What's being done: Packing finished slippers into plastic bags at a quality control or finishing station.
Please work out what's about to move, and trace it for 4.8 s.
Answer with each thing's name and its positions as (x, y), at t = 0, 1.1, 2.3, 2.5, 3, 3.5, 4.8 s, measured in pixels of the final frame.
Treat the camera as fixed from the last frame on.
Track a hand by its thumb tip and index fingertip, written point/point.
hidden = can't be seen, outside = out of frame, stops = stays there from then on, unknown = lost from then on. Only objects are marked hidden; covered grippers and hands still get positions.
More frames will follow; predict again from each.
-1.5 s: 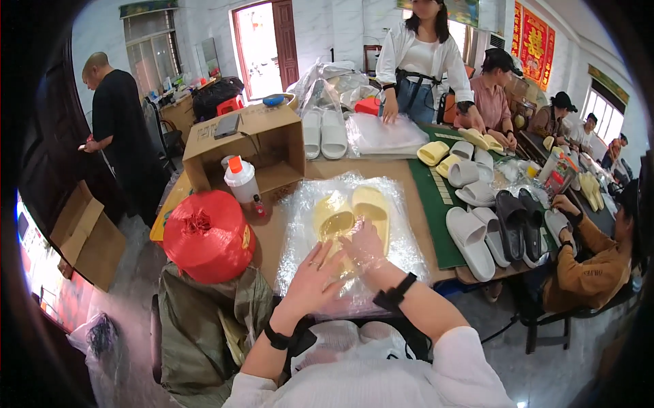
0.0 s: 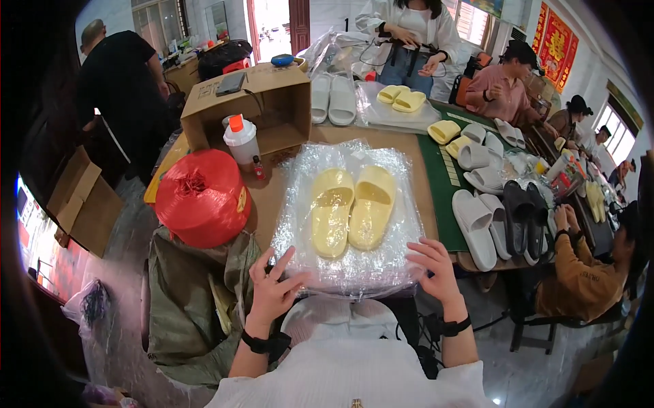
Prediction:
pair of yellow slippers: (353, 209) (359, 213) (367, 197) (369, 188) (361, 198) (156, 260) hidden
clear plastic bag: (350, 222) (357, 215) (366, 201) (366, 190) (358, 201) (158, 259) hidden
left hand: (298, 284)/(305, 274) (309, 220)/(300, 221) (337, 238)/(324, 217) (331, 239)/(324, 214) (345, 259)/(342, 236) (155, 307)/(140, 285) (239, 275)/(238, 271)
right hand: (418, 268)/(414, 260) (354, 266)/(354, 235) (385, 243)/(424, 213) (393, 245)/(418, 213) (378, 253)/(386, 234) (383, 267)/(390, 232) (380, 268)/(382, 239)

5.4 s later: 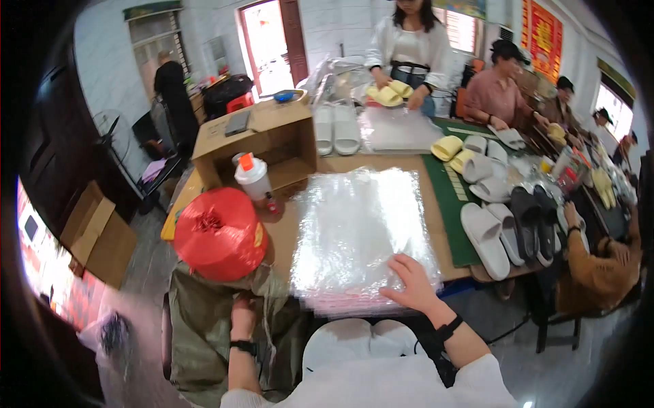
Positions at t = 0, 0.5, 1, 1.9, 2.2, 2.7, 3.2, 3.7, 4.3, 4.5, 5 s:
pair of light gray slippers: (492, 238) (492, 238) (487, 231) (472, 198) (471, 257) (407, 324) (409, 286) (357, 221) (366, 238) stops
left hand: (256, 308)/(252, 300) (363, 284)/(363, 261) (368, 283)/(365, 260) (374, 288)/(368, 257) (356, 290)/(355, 264) (365, 262)/(368, 256) (389, 273)/(392, 268) (375, 276)/(379, 270) (319, 283)/(312, 257) (316, 282)/(312, 260) (304, 291)/(311, 274)
right hand: (383, 290)/(392, 263) (385, 288)/(389, 262) (491, 228)/(497, 225) (477, 194)/(472, 199) (475, 247)/(468, 239) (429, 316)/(427, 308) (411, 279)/(418, 279) (367, 223)/(366, 231) (380, 301)/(379, 286) (423, 260)/(429, 246) (432, 275)/(423, 263)

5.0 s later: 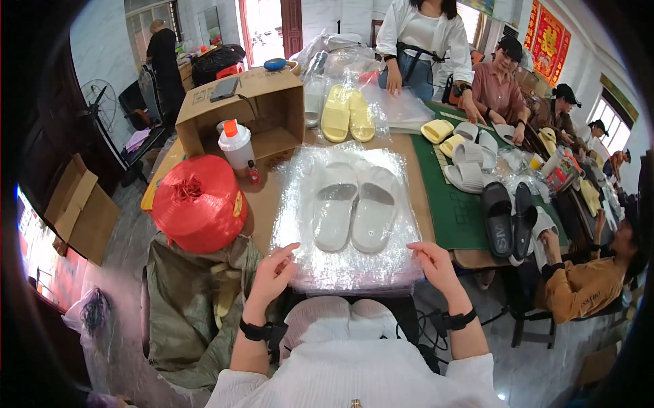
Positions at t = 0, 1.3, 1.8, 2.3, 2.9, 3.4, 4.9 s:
pair of light gray slippers: (355, 207) (355, 207) (355, 207) (355, 207) (355, 207) (362, 213) (365, 195)
clear plastic bag: (350, 218) (353, 218) (353, 216) (353, 212) (354, 211) (355, 212) (356, 195)
left hand: (288, 265)/(296, 246) (303, 268)/(311, 261) (299, 249)/(297, 250) (304, 243)/(301, 234) (343, 253)/(343, 230) (342, 247)/(309, 223) (348, 267)/(340, 244)
right hand: (419, 258)/(411, 245) (420, 253)/(416, 250) (417, 237)/(414, 240) (410, 235)/(415, 239) (369, 252)/(374, 228) (372, 247)/(401, 222) (370, 259)/(387, 236)

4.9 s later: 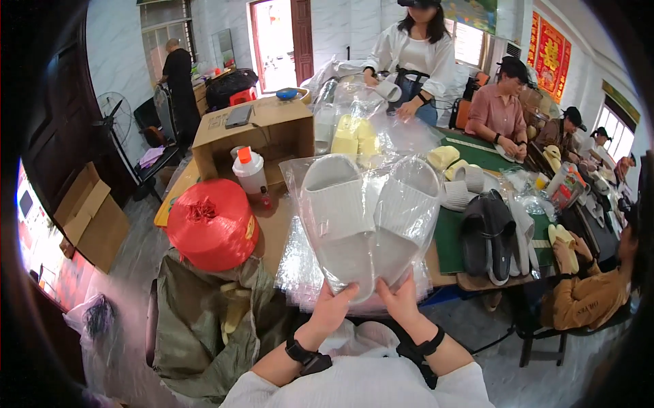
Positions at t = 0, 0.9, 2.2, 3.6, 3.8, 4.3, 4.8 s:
pair of light gray slippers: (368, 221) (204, 324) hidden hidden hidden hidden hidden
pair of black slippers: (487, 235) (487, 235) (487, 235) (484, 227) (458, 215) (357, 254) (409, 239)
clear plastic bag: (365, 221) (206, 325) hidden hidden hidden hidden hidden
left hand: (355, 288)/(348, 267) (188, 334)/(185, 319) (273, 383)/(271, 382) (350, 287)/(347, 265) (349, 287)/(346, 264) (344, 289)/(343, 275) (355, 297)/(351, 265)
right hand: (376, 281)/(393, 260) (391, 283)/(395, 265) (388, 283)/(393, 267) (486, 216)/(492, 222) (467, 210)/(475, 218) (346, 254)/(362, 247) (412, 226)/(422, 234)

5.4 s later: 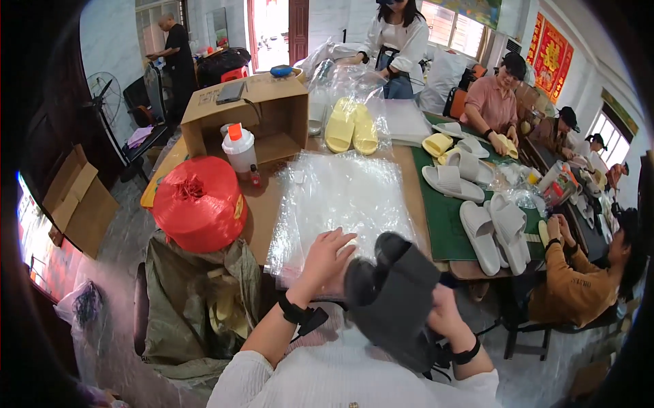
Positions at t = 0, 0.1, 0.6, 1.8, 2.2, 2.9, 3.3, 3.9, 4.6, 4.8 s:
pair of black slippers: (393, 301) (386, 310) (378, 281) (347, 223) stops
left hand: (352, 249)/(352, 234) (351, 244)/(354, 232) (374, 267)/(385, 251) (288, 262)/(279, 239) (296, 269)/(291, 242) (270, 275)/(277, 250) (292, 288)/(302, 282) (301, 245)/(294, 255) (332, 260)/(320, 233) (332, 258)/(298, 234)
right hand: (419, 301)/(418, 286) (401, 311)/(400, 302) (381, 281)/(393, 283) (408, 270)/(411, 254) (398, 263)/(414, 229) (412, 286)/(407, 264) (407, 287)/(403, 285) (404, 254)/(405, 255) (351, 276)/(363, 241) (363, 262)/(385, 233)

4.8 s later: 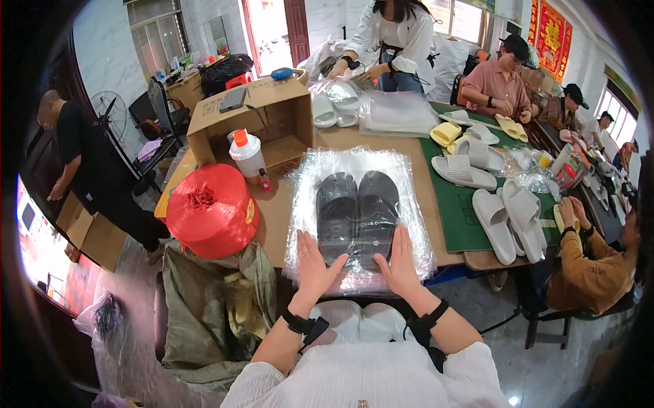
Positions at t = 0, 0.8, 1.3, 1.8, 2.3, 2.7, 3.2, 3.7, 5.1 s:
pair of black slippers: (358, 217) (371, 202) (378, 201) (372, 212) (302, 247) (186, 326) (249, 367) hidden hidden
clear plastic bag: (358, 217) (371, 202) (376, 206) (375, 217) (313, 246) (190, 326) (253, 367) hidden hidden
single light gray slipper: (524, 216) (524, 216) (524, 216) (524, 216) (524, 216) (524, 216) (524, 216) (524, 216) (490, 162)
left hand: (344, 257)/(310, 235) (324, 253)/(317, 228) (332, 265)/(349, 250) (357, 283)/(368, 272) (277, 325)/(290, 306) (176, 349)/(179, 342) (246, 366)/(246, 364) (267, 343)/(264, 341) (347, 276)/(347, 253)
right hand: (376, 259)/(397, 229) (388, 261)/(411, 222) (398, 257)/(396, 233) (387, 269)/(376, 251) (362, 298)/(360, 276) (386, 276)/(382, 257) (385, 277)/(382, 259) (374, 281)/(375, 265) (478, 180)/(486, 183)

